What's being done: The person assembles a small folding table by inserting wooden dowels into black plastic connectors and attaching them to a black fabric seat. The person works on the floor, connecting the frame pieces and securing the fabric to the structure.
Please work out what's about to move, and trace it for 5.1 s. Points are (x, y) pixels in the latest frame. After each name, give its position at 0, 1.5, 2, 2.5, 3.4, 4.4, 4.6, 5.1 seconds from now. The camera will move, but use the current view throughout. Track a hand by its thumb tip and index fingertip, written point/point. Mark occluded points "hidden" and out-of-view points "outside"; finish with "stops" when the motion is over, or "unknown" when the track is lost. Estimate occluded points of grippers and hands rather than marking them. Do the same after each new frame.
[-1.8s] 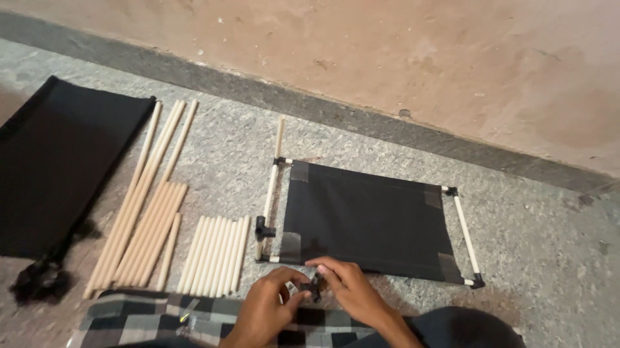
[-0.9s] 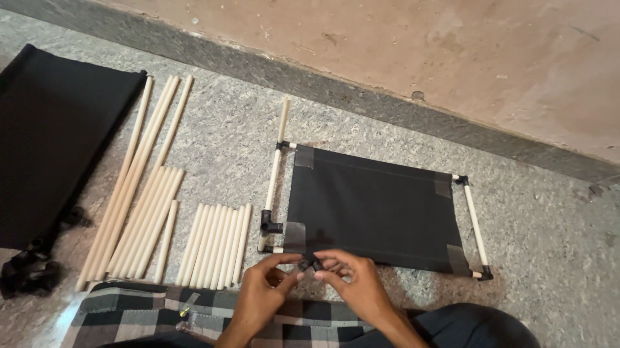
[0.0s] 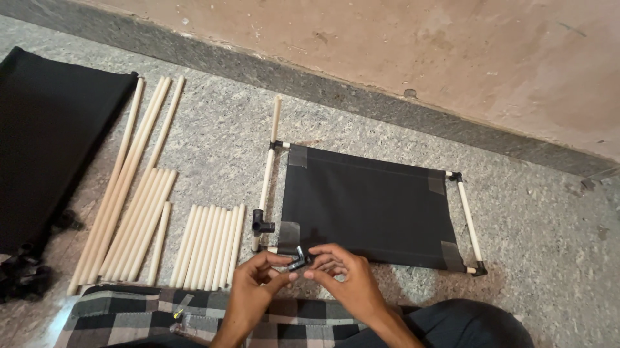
black plastic corner connector: (300, 259) (304, 271) (305, 269) (311, 251) (286, 93) (282, 90) stops
left hand: (292, 276)/(290, 264) (298, 282)/(305, 255) (293, 278)/(299, 253) (261, 253)/(241, 229) (263, 245)/(254, 237) (266, 246)/(261, 238) stops
right hand: (308, 274)/(309, 252) (311, 269)/(311, 275) (310, 274)/(305, 259) (320, 254)/(322, 243) (296, 92)/(293, 83) (290, 91)/(284, 78) (290, 90)/(288, 78) (290, 94)/(292, 84)

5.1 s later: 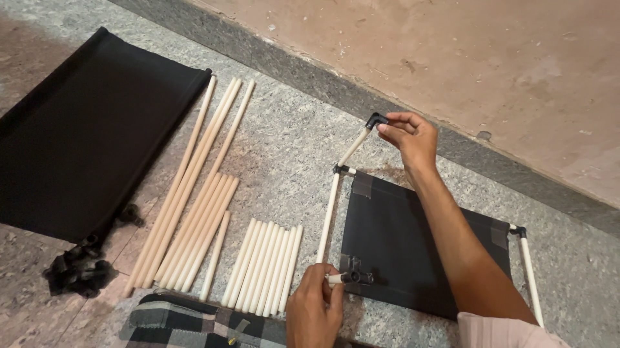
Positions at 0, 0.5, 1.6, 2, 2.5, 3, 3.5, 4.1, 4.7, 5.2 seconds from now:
black plastic corner connector: (376, 120) (374, 121) (387, 118) (387, 116) (382, 115) (390, 111) (386, 111) (386, 116) (383, 116) (381, 124)
right hand: (384, 127)/(387, 117) (387, 123)/(387, 117) (394, 121)/(392, 109) (402, 118)/(396, 117) (393, 122)/(389, 119) (389, 123)/(387, 110) (381, 125)/(389, 112) (377, 129)/(386, 118) (373, 129)/(382, 118) (369, 134)/(377, 124)

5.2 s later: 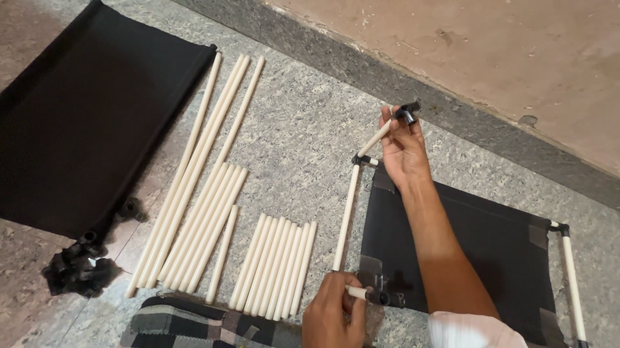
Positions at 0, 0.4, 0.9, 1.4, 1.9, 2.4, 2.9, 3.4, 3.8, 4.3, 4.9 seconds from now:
short cream dowel: (222, 254) (222, 254) (222, 254) (222, 254) (222, 254) (222, 254) (222, 254) (222, 254) (222, 254) (230, 237) (362, 242)
left hand: (362, 291)/(354, 290) (360, 295)/(355, 290) (356, 297)/(352, 285) (355, 297)/(351, 285) (354, 296)/(351, 285) (354, 297)/(353, 283) (355, 294)/(349, 282) (343, 305)/(324, 300) (239, 257)/(220, 258) (221, 263)/(210, 260) (353, 281)/(349, 261)
right hand: (392, 124)/(401, 112) (392, 126)/(406, 108) (399, 123)/(405, 97) (390, 122)/(402, 105) (389, 121)/(403, 104) (395, 124)/(403, 105) (394, 127)/(402, 107) (426, 199)/(470, 133) outside/(478, 331) outside/(481, 335) (494, 334)/(469, 308)

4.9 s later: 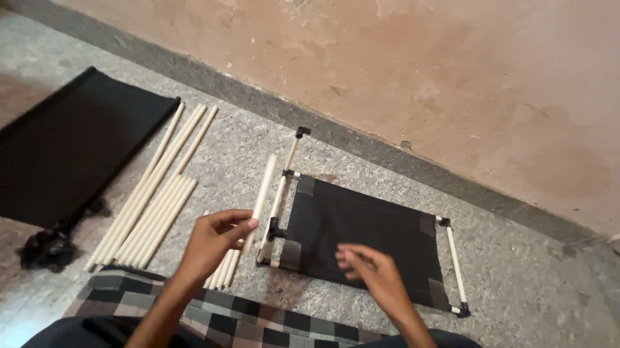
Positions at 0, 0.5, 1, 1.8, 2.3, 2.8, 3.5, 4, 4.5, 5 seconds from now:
short cream dowel: (260, 203) (274, 198) (208, 215) (185, 232) (182, 240) stops
medium-length cream dowel: (169, 223) (169, 223) (169, 223) (169, 223) (169, 223) (175, 223) (204, 187) (272, 179) (344, 176) (359, 252)
left hand: (252, 226)/(254, 220) (257, 224)/(267, 227) (175, 192)/(184, 196) (4, 213)/(20, 214) (10, 212)/(24, 214) (28, 210)/(41, 211) (194, 211)/(196, 204) (243, 237)/(250, 226) (230, 225)/(235, 223) (241, 235)/(238, 233)
right hand: (347, 255)/(339, 247) (271, 201)/(268, 208) (205, 226)/(213, 234) (180, 233)/(192, 235) (186, 202)/(204, 200) (191, 186)/(202, 180) (234, 135)/(246, 122) (282, 156)/(286, 145) (344, 179)/(339, 175) (361, 248)/(351, 246)

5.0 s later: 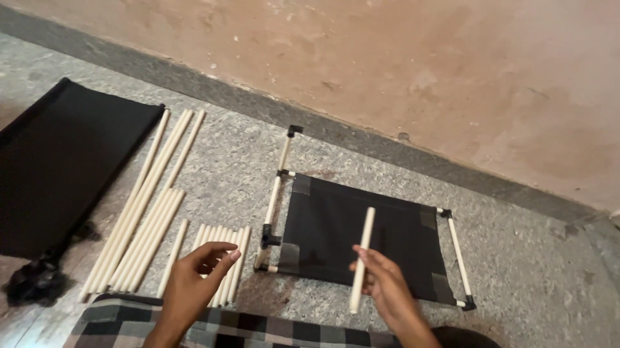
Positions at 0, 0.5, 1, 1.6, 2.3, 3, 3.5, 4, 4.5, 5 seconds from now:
black plastic corner connector: (294, 130) (294, 130) (294, 130) (294, 130) (294, 130) (294, 130) (294, 130) (294, 130) (291, 144) (286, 144)
medium-length cream dowel: (362, 259) (341, 261) (318, 209) (288, 183) (281, 189) (278, 188) (274, 192) (267, 195) (271, 198) (276, 201)
left hand: (236, 254)/(233, 249) (275, 247)/(267, 220) (273, 246)/(266, 226) (285, 258)/(269, 229) (285, 262)/(273, 228) (284, 267)/(271, 223) (284, 271)/(275, 226) (288, 261)/(279, 233) (275, 204)/(263, 182) (282, 197)/(274, 170)
right hand: (364, 254)/(353, 252) (338, 265)/(339, 252) (322, 220)/(324, 206) (289, 195)/(301, 178) (282, 201)/(293, 182) (279, 205)/(286, 186) (275, 210)/(283, 191) (297, 169)/(300, 165) (289, 148)/(285, 133) (291, 148)/(282, 133)

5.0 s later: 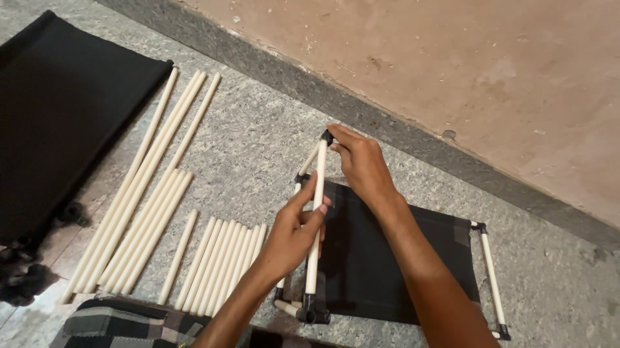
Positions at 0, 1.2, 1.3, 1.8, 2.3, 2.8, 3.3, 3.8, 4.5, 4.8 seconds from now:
medium-length cream dowel: (317, 217) (313, 220) (313, 220) (312, 221) (311, 223) (313, 229) stops
dowel frame with black fabric: (395, 259) (387, 259) (387, 259) (387, 258) (389, 260) (389, 265) (405, 295) (409, 289) (397, 244) (392, 251)
left hand: (324, 211)/(314, 172) (320, 210)/(311, 175) (319, 209)/(310, 175) (319, 210)/(311, 175) (321, 208)/(312, 175) (321, 212)/(311, 179) (292, 249)/(289, 229) outside/(278, 344) (280, 263)/(271, 242) (284, 273)/(271, 259)
right hand: (338, 145)/(329, 125) (343, 155)/(322, 128) (342, 155)/(322, 128) (314, 141)/(320, 134) (314, 144)/(321, 136) (310, 148)/(322, 136) (358, 225)/(364, 186) (396, 334)/(396, 316) (367, 331)/(364, 298) (361, 330)/(362, 310)

